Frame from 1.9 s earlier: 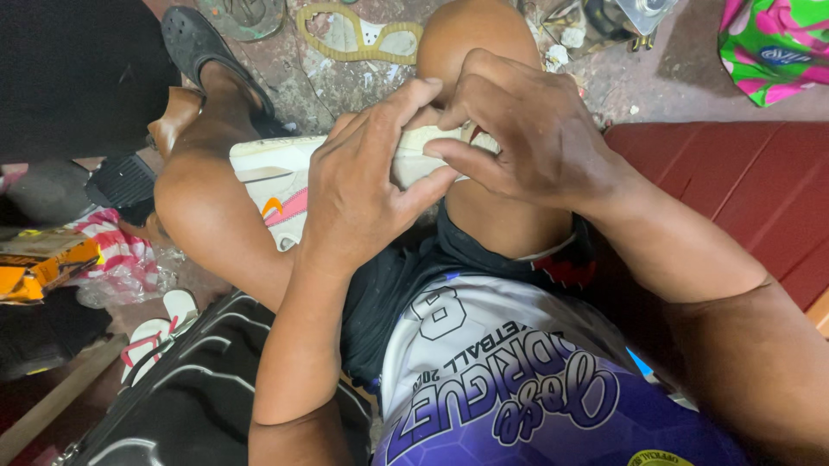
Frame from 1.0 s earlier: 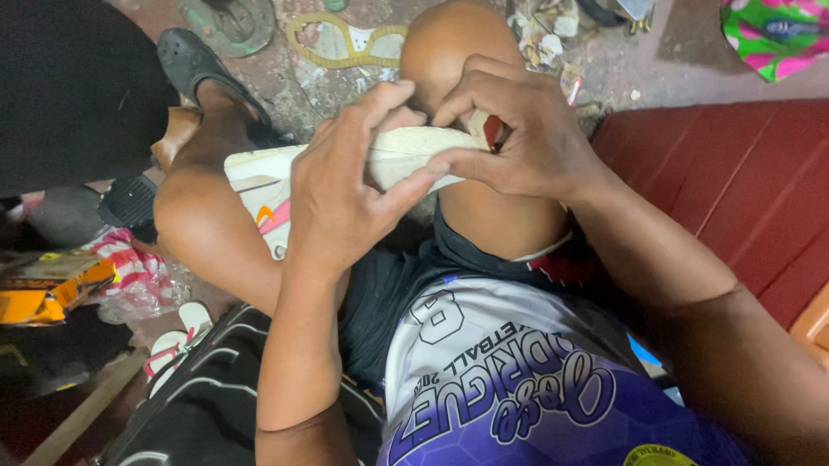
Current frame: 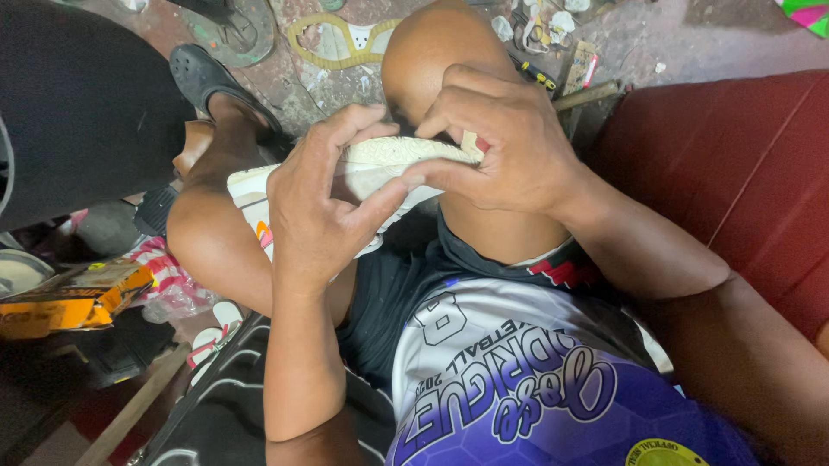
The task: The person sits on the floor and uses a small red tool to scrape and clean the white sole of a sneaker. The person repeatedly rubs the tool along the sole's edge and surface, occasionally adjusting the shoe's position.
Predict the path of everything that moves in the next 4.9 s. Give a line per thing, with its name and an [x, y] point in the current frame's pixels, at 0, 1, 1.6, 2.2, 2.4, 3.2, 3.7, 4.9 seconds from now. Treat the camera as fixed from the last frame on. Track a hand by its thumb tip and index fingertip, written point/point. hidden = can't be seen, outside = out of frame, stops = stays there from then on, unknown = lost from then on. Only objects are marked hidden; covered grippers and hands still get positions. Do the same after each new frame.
small red and cream sandpaper piece: [475, 144] [487, 156] [480, 151] [479, 149] [478, 148] [501, 158] [478, 155] [502, 149]
right hand: [413, 172]/[431, 135] [435, 169]/[428, 143] [423, 167]/[432, 138] [421, 141]/[431, 137] [420, 167]/[440, 141] [448, 173]/[433, 142] [423, 154]/[434, 139] [449, 162]/[431, 128]

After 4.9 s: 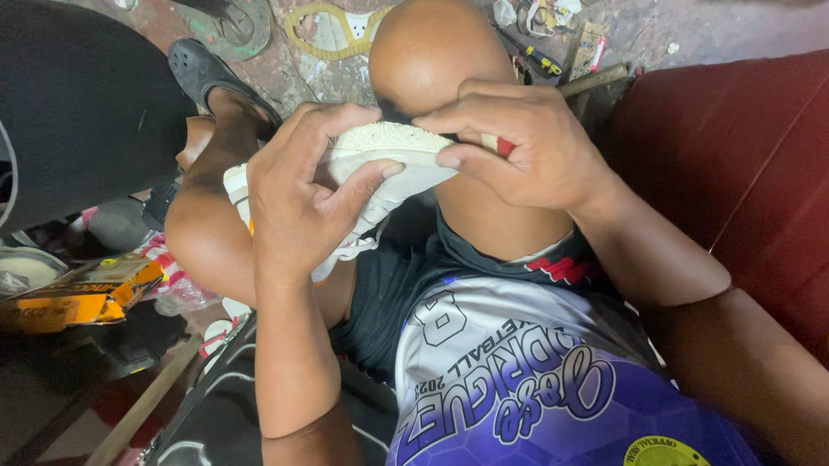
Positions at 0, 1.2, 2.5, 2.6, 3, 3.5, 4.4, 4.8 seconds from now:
white sneaker with pink swoosh: [350, 181] [346, 194] [331, 208] [330, 210] [337, 209] [332, 210] [327, 215] [321, 217]
small red and cream sandpaper piece: [497, 145] [473, 134] [469, 153] [488, 154] [462, 155] [473, 154] [435, 152] [441, 161]
left hand: [399, 165]/[364, 113] [407, 189]/[372, 141] [413, 193]/[378, 146] [411, 195]/[376, 148] [413, 193]/[376, 149] [409, 197]/[374, 151] [409, 195]/[370, 147] [405, 192]/[357, 135]
right hand: [442, 160]/[422, 125] [400, 156]/[439, 140] [409, 174]/[435, 152] [433, 183]/[439, 156] [406, 176]/[439, 150] [413, 182]/[425, 155] [385, 179]/[413, 150] [395, 184]/[412, 142]

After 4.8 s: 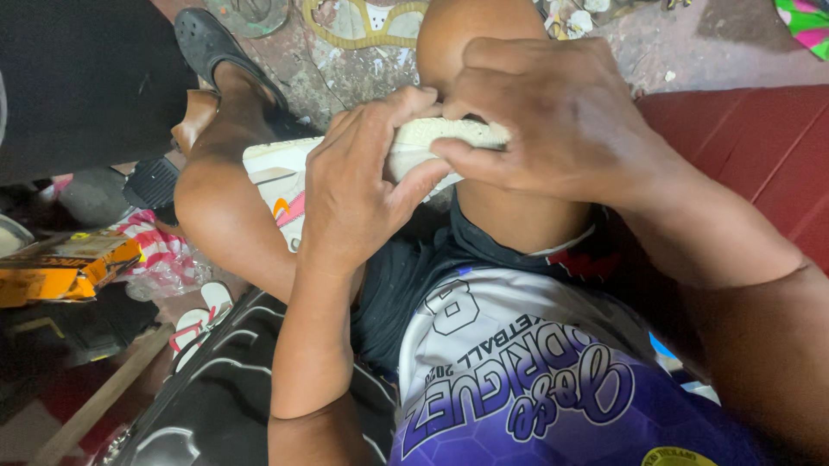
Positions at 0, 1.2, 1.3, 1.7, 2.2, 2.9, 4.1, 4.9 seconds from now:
white sneaker with pink swoosh: [368, 179] [367, 182] [365, 180] [369, 180] [369, 182] [367, 182] [407, 159] [436, 147]
small red and cream sandpaper piece: [499, 132] [488, 127] [507, 126] [511, 129] [507, 122] [502, 111] [584, 109] [552, 122]
left hand: [452, 164]/[420, 95] [456, 166]/[418, 92] [455, 166]/[417, 96] [452, 162]/[414, 94] [456, 162]/[415, 94] [461, 165]/[406, 80] [445, 152]/[413, 99] [450, 169]/[394, 132]
right hand: [447, 152]/[472, 110] [424, 147]/[454, 111] [446, 153]/[464, 119] [453, 150]/[463, 120] [436, 149]/[446, 108] [430, 131]/[444, 106] [533, 127]/[510, 104] [481, 164]/[480, 93]

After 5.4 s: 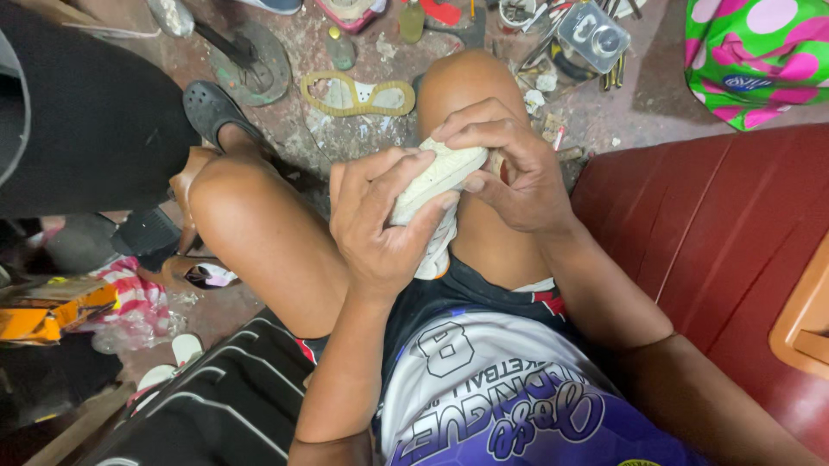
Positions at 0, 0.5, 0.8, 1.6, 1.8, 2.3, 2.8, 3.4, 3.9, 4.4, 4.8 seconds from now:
white sneaker with pink swoosh: [427, 201] [423, 194] [421, 194] [416, 213] [434, 279] [386, 300] [379, 300] [375, 227] [374, 196] hidden hidden
small red and cream sandpaper piece: [496, 164] [485, 161] [479, 163] [450, 150] [432, 172] [400, 214] [402, 157] [398, 113] [471, 95] [404, 111] [403, 65]
left hand: [452, 198]/[423, 161] [446, 195]/[416, 166] [443, 196]/[409, 170] [430, 234]/[376, 202] [341, 245]/[342, 220] [309, 255]/[347, 220] [324, 254]/[319, 225] [442, 137]/[446, 124] [374, 135]/[359, 129] [470, 74]/[447, 63] outside
right hand: [463, 184]/[452, 143] [450, 185]/[442, 152] [441, 188]/[434, 156] [443, 183]/[389, 132] [411, 202]/[353, 196] [394, 176]/[354, 187] [413, 172]/[385, 138] [376, 113]/[377, 110] [459, 92]/[454, 77] [384, 107]/[374, 98] [399, 66]/[377, 58]

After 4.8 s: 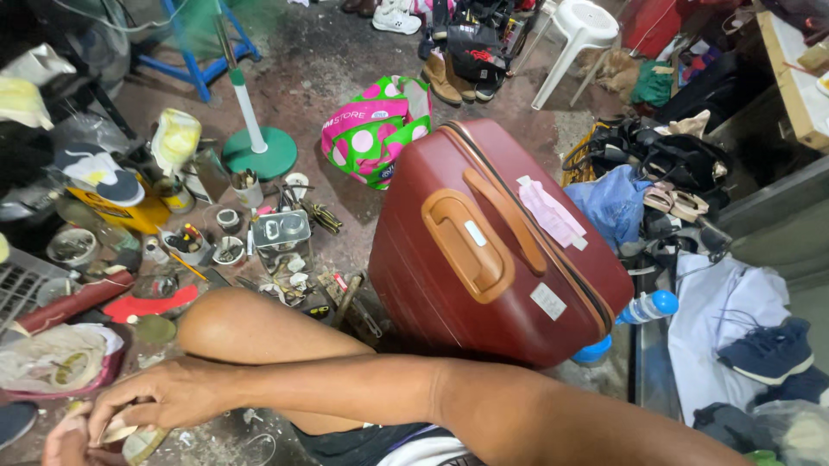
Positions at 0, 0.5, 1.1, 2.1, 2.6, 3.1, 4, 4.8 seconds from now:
small red and cream sandpaper piece: [117, 425] [109, 411] outside outside [157, 439] [142, 422] [154, 389] [186, 425]
left hand: [119, 337]/[124, 330] [112, 349]/[133, 335] outside outside outside outside outside outside
right hand: [111, 430]/[86, 443] [102, 422]/[83, 415] outside outside [145, 453]/[145, 451] [133, 440]/[140, 440] [145, 401]/[140, 396] [187, 432]/[174, 429]

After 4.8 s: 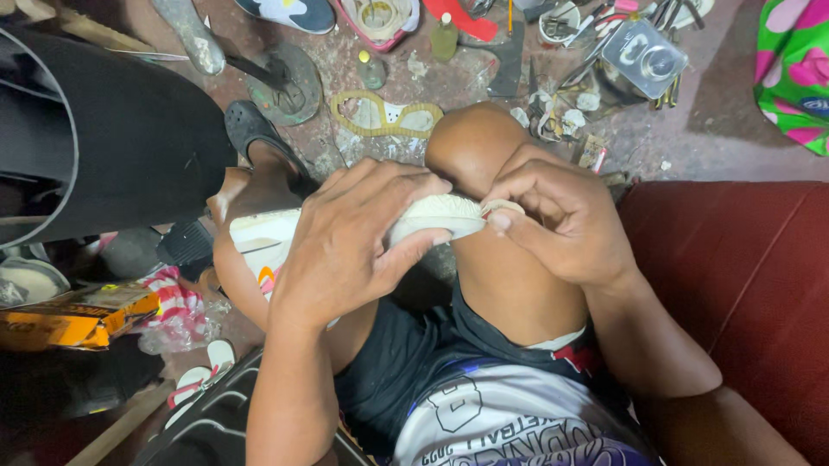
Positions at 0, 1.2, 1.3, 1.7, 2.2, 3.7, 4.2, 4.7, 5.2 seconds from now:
white sneaker with pink swoosh: [350, 246] [353, 233] [353, 234] [359, 234] stops
small red and cream sandpaper piece: [500, 210] [478, 219] [483, 220] [497, 207] [474, 212] [494, 216] [486, 216] stops
right hand: [494, 215]/[489, 203] [475, 220]/[482, 209] [478, 219]/[485, 210] [486, 206]/[492, 199] [471, 215]/[478, 206] [486, 215]/[493, 203] [477, 218]/[484, 207] stops

